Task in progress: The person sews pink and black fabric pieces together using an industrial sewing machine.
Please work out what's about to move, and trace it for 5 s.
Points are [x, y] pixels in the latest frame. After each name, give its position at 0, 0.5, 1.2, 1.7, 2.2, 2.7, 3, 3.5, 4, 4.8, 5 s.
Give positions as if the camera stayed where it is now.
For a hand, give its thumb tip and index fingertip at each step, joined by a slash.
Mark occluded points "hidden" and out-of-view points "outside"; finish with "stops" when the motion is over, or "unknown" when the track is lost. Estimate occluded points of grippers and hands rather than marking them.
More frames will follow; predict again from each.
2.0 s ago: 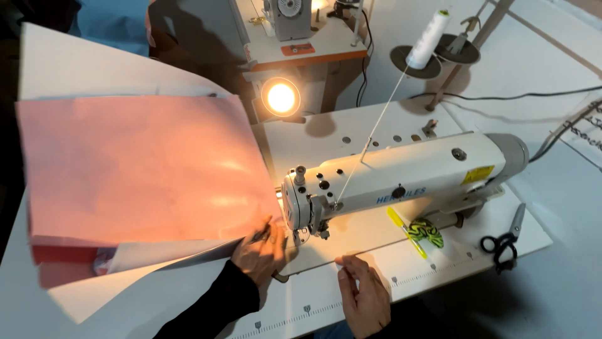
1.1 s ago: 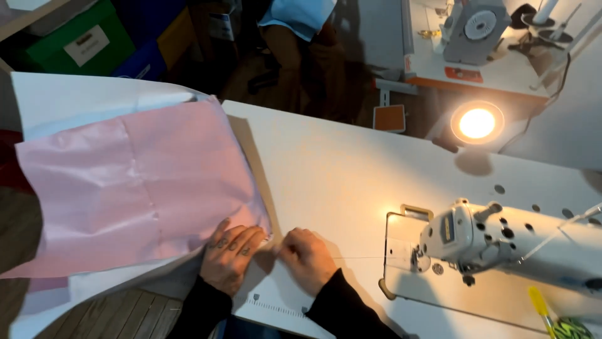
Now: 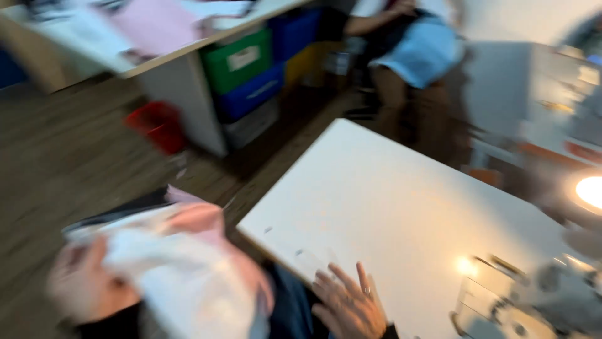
pink, white and black fabric bag: [179, 268] outside outside [246, 336] outside outside outside outside outside outside outside
left hand: [101, 239]/[104, 233] outside outside [145, 314]/[141, 321] outside outside outside outside outside outside outside
right hand: [317, 306]/[319, 282] [311, 300]/[299, 280] [183, 157]/[184, 124] [224, 308]/[208, 294] outside/[185, 331] outside outside outside outside outside outside

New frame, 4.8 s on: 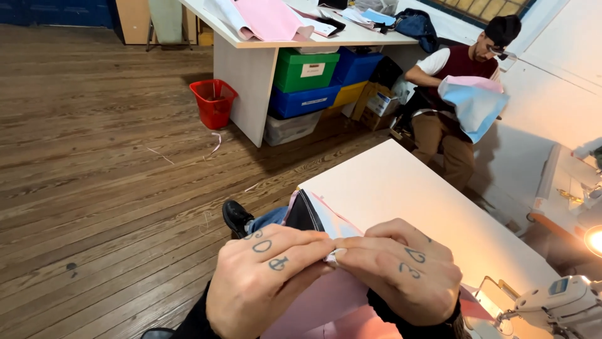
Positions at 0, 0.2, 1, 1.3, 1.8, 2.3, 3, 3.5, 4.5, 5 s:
pink, white and black fabric bag: [337, 297] [336, 303] [341, 289] [337, 290] [337, 285] [335, 287] [337, 287] [342, 280] [294, 284] [313, 280]
left hand: [326, 267]/[327, 244] [327, 275]/[325, 251] [335, 269]/[332, 253] [333, 259]/[326, 248] [325, 254]/[321, 243] [332, 260]/[326, 232] [325, 254]/[328, 242] [314, 232]/[315, 222] unknown
right hand: [342, 257]/[345, 248] [339, 261]/[348, 254] [346, 269]/[354, 251] [340, 264]/[350, 254] [342, 248]/[348, 236] [341, 245]/[346, 239] [337, 257]/[342, 247] [363, 258]/[370, 243] [446, 288]/[455, 278] [470, 313]/[487, 308]

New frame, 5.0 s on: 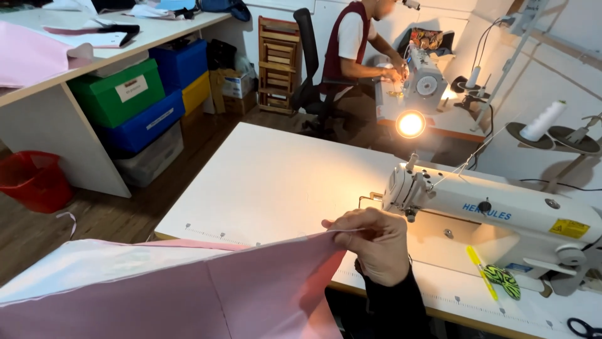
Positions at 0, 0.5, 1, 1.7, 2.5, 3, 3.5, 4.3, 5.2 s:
pink, white and black fabric bag: [188, 301] [188, 293] [230, 265] [179, 285] [159, 326] [175, 323] [180, 308] [80, 210] [277, 210]
right hand: [336, 239]/[341, 228] [352, 219]/[359, 211] [374, 190]/[374, 191] [235, 242]/[238, 202] [150, 271]/[127, 257] [153, 273]/[134, 258] [160, 245]/[152, 235] [209, 169]/[213, 168] [352, 282]/[357, 290]

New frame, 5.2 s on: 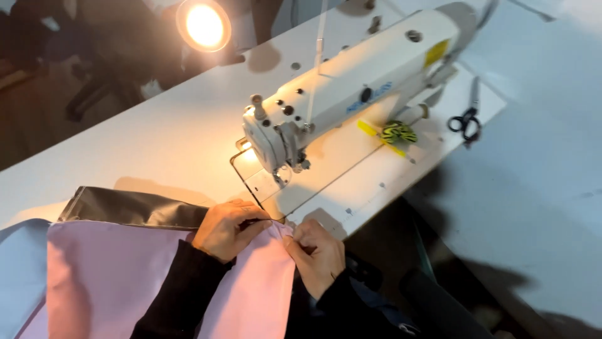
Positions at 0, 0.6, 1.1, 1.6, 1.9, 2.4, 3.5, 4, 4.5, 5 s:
pink, white and black fabric bag: [132, 273] [161, 249] [154, 262] [145, 231] [151, 229] [140, 238] [144, 240] [151, 261] [147, 273] [141, 269]
left hand: [267, 227]/[266, 221] [280, 212]/[275, 207] [274, 197]/[271, 193] [256, 177]/[253, 175] [257, 169]/[246, 168] [258, 168]/[247, 170] [255, 173]/[250, 170] [292, 287]/[276, 242] [278, 298]/[279, 276] [267, 209]/[265, 188]
right hand: [287, 241]/[297, 241] [287, 222]/[287, 211] [287, 223]/[286, 206] [274, 206]/[273, 190] [274, 197]/[277, 197] [275, 201]/[273, 193] [279, 206]/[276, 190] [301, 250]/[293, 235] [299, 279]/[287, 264] [290, 288]/[285, 267]

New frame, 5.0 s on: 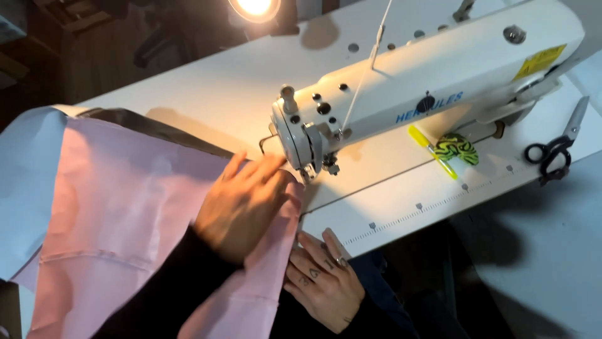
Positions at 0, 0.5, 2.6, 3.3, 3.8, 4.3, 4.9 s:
pink, white and black fabric bag: [146, 231] [155, 207] [125, 224] [130, 208] [151, 207] [160, 214] [154, 224]
left hand: [282, 203]/[286, 180] [290, 194]/[279, 186] [285, 184]/[275, 169] [278, 201]/[281, 191] [281, 201]/[289, 192] [288, 189]/[287, 185] [293, 195]/[289, 190]
right hand: [289, 287]/[289, 264] [571, 67]/[558, 89] unknown

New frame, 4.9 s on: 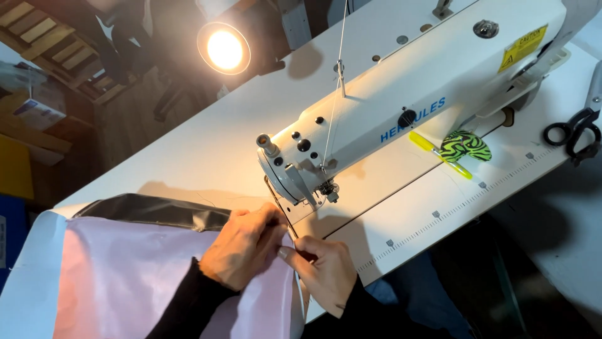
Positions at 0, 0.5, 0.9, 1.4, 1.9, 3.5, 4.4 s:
pink, white and black fabric bag: [155, 278] [146, 278] [153, 283] [149, 299] [166, 315] outside outside
left hand: [282, 229]/[279, 224] [266, 239]/[271, 226] [250, 245]/[254, 236] [228, 246]/[235, 236] [243, 251]/[241, 239] outside outside
right hand: [284, 254]/[292, 257] [279, 270]/[293, 271] [285, 266]/[288, 258] [237, 261]/[253, 249] [258, 259]/[269, 260] outside outside

